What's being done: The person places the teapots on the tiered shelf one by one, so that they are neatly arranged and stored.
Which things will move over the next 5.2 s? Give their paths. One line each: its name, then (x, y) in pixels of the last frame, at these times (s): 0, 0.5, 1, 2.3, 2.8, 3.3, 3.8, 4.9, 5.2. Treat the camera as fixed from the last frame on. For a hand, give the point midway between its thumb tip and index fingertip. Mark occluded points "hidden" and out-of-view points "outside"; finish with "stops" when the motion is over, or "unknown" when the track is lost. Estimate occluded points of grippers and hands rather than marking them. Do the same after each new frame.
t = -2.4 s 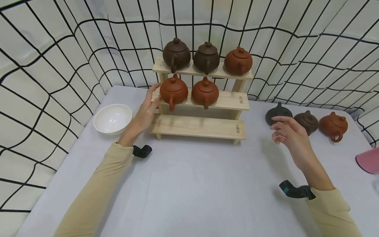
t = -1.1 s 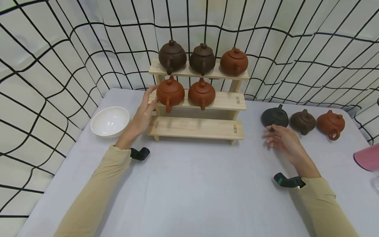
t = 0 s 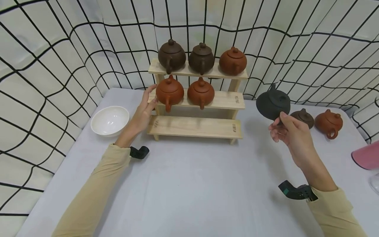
black clay teapot: (273, 104) (246, 101) (233, 98) (231, 96) stops
dark brown clay teapot: (303, 118) (303, 118) (303, 118) (303, 118) (303, 118) (303, 118) (303, 118) (297, 116) (299, 93)
right hand: (266, 120) (244, 118) (232, 113) (225, 110) (250, 111) (304, 123) (292, 129) (294, 119) (297, 106)

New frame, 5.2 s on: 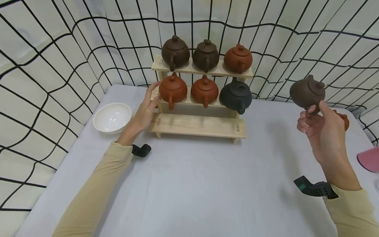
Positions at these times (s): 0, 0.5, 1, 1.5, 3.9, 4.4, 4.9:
dark brown clay teapot: (307, 93) (225, 105) (182, 124) (174, 121) (170, 121) stops
red clay teapot: (342, 120) (342, 120) (342, 120) (342, 120) (342, 120) (331, 110) (322, 102)
right hand: (304, 107) (235, 125) (186, 137) (171, 136) unknown

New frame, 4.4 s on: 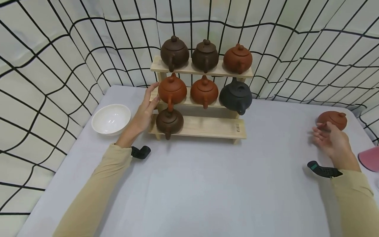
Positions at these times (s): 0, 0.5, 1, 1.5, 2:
red clay teapot: (328, 113) (322, 104) (316, 95) (269, 99) (220, 133)

